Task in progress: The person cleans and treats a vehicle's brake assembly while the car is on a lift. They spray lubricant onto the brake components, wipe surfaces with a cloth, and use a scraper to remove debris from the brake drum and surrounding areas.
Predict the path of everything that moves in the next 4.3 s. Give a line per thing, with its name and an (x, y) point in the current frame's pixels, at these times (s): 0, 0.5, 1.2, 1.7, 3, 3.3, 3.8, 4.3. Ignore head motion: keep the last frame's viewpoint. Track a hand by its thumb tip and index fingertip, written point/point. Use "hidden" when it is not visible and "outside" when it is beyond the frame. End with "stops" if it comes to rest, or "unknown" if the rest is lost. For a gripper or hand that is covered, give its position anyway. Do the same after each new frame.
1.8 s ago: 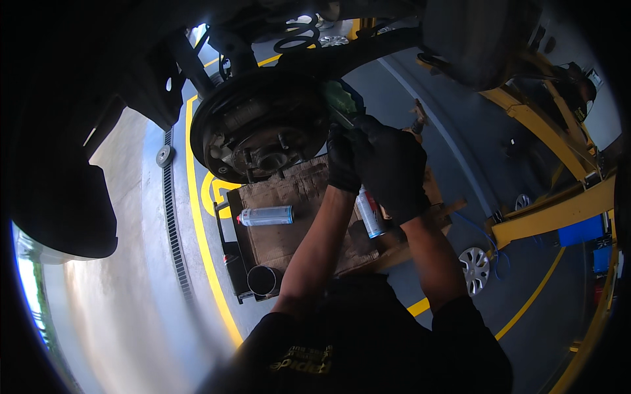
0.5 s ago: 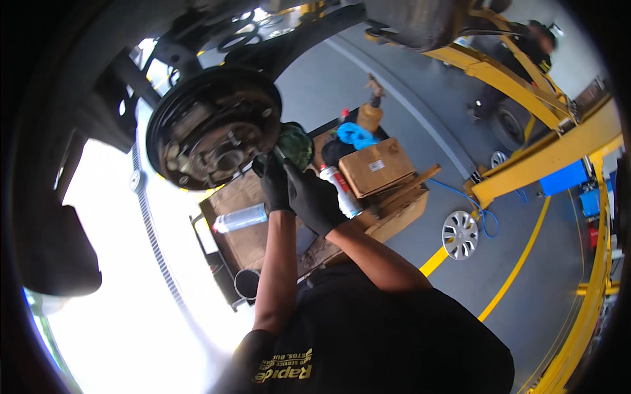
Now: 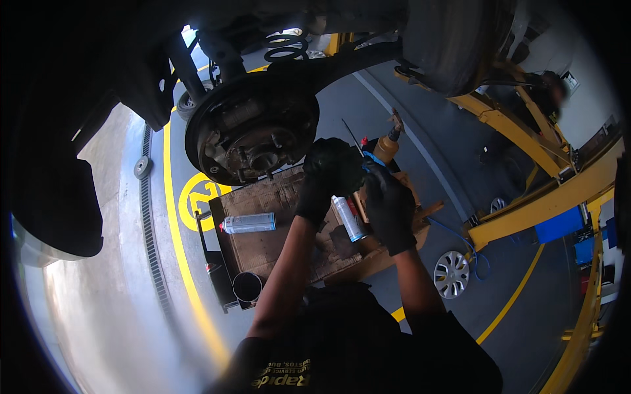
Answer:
dark green cloth rag: (336, 163) (298, 108) (291, 99) (292, 103) (296, 122) (314, 136) (328, 145) (297, 173)
flat screwdriver with blue handle: (359, 148) (331, 120) (327, 116) (327, 130) (323, 118) (329, 143) (337, 180) (312, 193)
left hand: (327, 163)/(334, 156) (311, 104)/(298, 88) (298, 123)/(271, 105) (314, 112)/(298, 102) (311, 165)/(313, 154) (320, 158)/(320, 149) (305, 158)/(318, 147) (282, 176)/(290, 162)
right hand: (365, 181)/(364, 167) (345, 143)/(341, 125) (339, 144)/(331, 123) (344, 151)/(338, 134) (333, 141)/(327, 125) (333, 163)/(332, 150) (328, 177)/(331, 171) (307, 192)/(307, 186)

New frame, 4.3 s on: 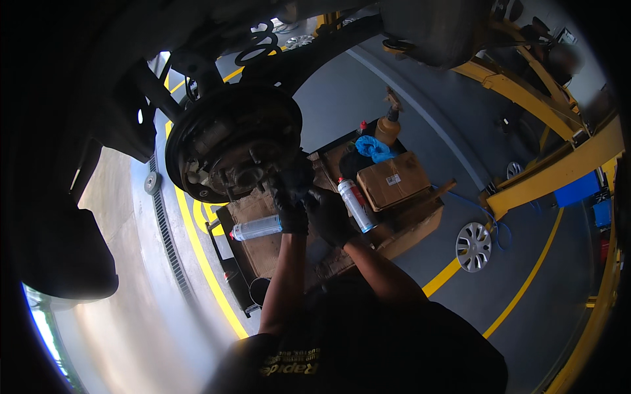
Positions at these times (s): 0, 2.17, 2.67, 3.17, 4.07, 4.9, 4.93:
dark green cloth rag: (295, 173) (262, 189) (298, 130) (252, 194) (243, 214) (241, 204) (251, 200)
flat screwdriver with blue handle: (312, 194) hidden hidden (292, 190) (289, 247) (241, 222) (242, 221)
left hand: (281, 180)/(287, 163) (255, 190)/(261, 175) (306, 145)/(310, 135) (257, 195)/(256, 180) (255, 229)/(251, 215) (230, 201)/(238, 192) (240, 199)/(251, 191)
right hand: (306, 195)/(306, 187) (271, 216)/(273, 210) (331, 156)/(326, 146) (288, 193)/(284, 188) (307, 253)/(304, 243) (258, 226)/(261, 214) (264, 223)/(269, 212)

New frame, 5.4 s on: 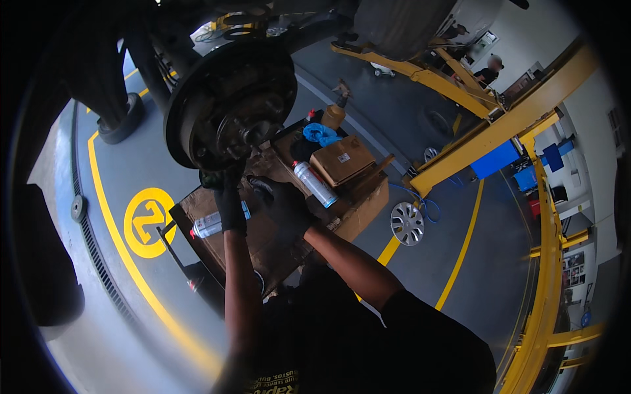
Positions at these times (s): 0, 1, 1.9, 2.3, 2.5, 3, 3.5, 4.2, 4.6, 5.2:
dark green cloth rag: (216, 176) (298, 88) (267, 195) (294, 188) (299, 120) (286, 140) (270, 146) (278, 123) (257, 155) (233, 177)
flat screwdriver with blue handle: (264, 157) (325, 100) (302, 192) (300, 220) stops
left hand: (229, 169)/(233, 158) (296, 109)/(298, 95) (272, 217)/(271, 206) (284, 189)/(285, 181) (268, 196)/(268, 183) (192, 152)/(188, 135) (236, 72)/(233, 54) (241, 69)/(236, 50) (247, 60)/(248, 44) (269, 53)/(268, 43)
right hand: (261, 189)/(255, 177) (325, 114)/(320, 102) (308, 202)/(304, 194) (298, 186)/(299, 165) (289, 138)/(295, 118) (276, 144)/(275, 133) (273, 147)/(275, 134) (273, 138)/(278, 120) (255, 162)/(260, 144) (234, 181)/(238, 157)

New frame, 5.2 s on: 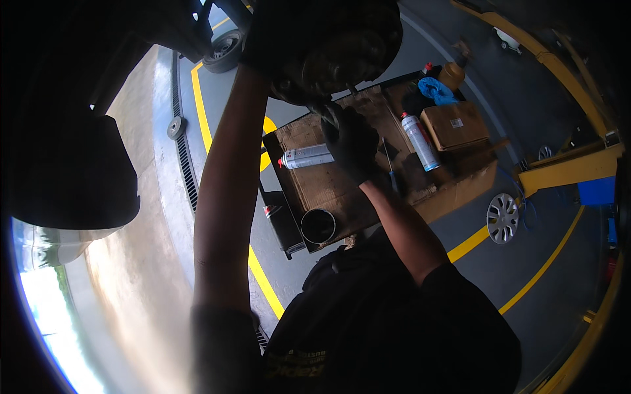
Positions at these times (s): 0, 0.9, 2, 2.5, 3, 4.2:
dark green cloth rag: (326, 114) (351, 85) (367, 14) (349, 109) (352, 30) (342, 31)
flat screwdriver with blue handle: (390, 170) (390, 170) (390, 170) (393, 171) (383, 170) (417, 10)
left hand: outside (201, 60)/(202, 41) (283, 159)/(297, 144) (359, 124)/(348, 107) outside outside
right hand: (328, 119)/(335, 95) (330, 83)/(338, 54) outside (392, 185)/(401, 181) (389, 177)/(397, 171) (445, 33)/(434, 11)

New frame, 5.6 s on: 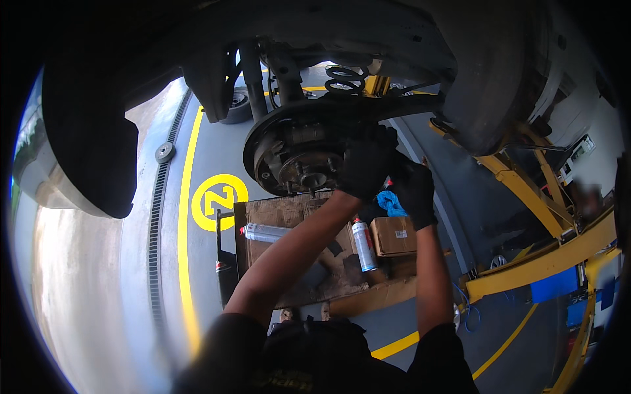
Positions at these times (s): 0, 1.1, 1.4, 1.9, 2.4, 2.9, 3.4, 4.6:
dark green cloth rag: (363, 128) (304, 95) (303, 99) (373, 90) (387, 144) (388, 159) (334, 227) (322, 196)
flat screwdriver with blue handle: hidden (286, 109) (281, 101) (416, 116) (382, 165) (388, 199) (360, 266) (330, 211)
left hand: (380, 146)/(381, 141) (296, 99)/(299, 75) (299, 96)/(296, 74) (366, 86)/(373, 65) (394, 147)/(394, 145) (399, 178)/(403, 172) (334, 227)/(332, 220) (305, 202)/(307, 196)
right hand: (387, 163)/(387, 150) (341, 95)/(331, 81) (319, 85)/(315, 69) (453, 149)/(449, 130) (385, 184)/(388, 172) (374, 198)/(377, 188) (370, 271)/(369, 269) (337, 233)/(340, 215)

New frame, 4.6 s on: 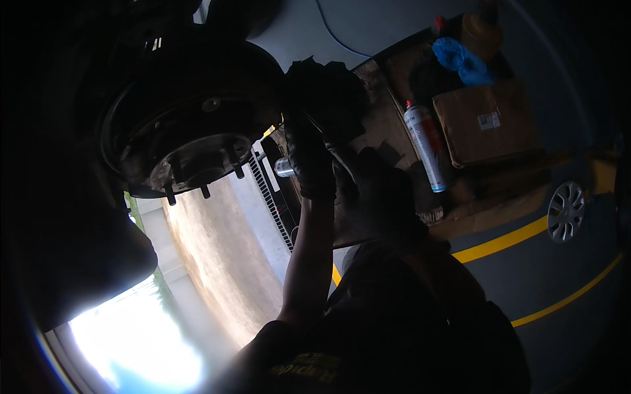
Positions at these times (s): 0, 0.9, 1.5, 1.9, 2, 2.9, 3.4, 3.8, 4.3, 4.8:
dark green cloth rag: (327, 94) (284, 121) hidden hidden hidden (352, 67) (259, 139) (268, 142) (186, 154) (268, 151)
flat screwdriver with blue handle: (321, 134) hidden hidden hidden hidden hidden hidden hidden hidden (282, 174)
left hand: (290, 130)/(295, 114) (284, 130)/(286, 115) (298, 144)/(299, 132) (290, 153)/(290, 141) (297, 144)/(297, 131) (305, 159)/(302, 149) (266, 167)/(263, 160) (293, 142)/(290, 135) (198, 166)/(187, 158) (269, 160)/(266, 149)
right hand: (339, 173)/(334, 141) (290, 174)/(292, 168) (303, 170)/(300, 148) (279, 165)/(279, 145) (273, 162)/(274, 142) (298, 152)/(298, 131) (258, 191)/(259, 173) (290, 197)/(292, 176) (188, 232)/(187, 205) (283, 193)/(288, 171)

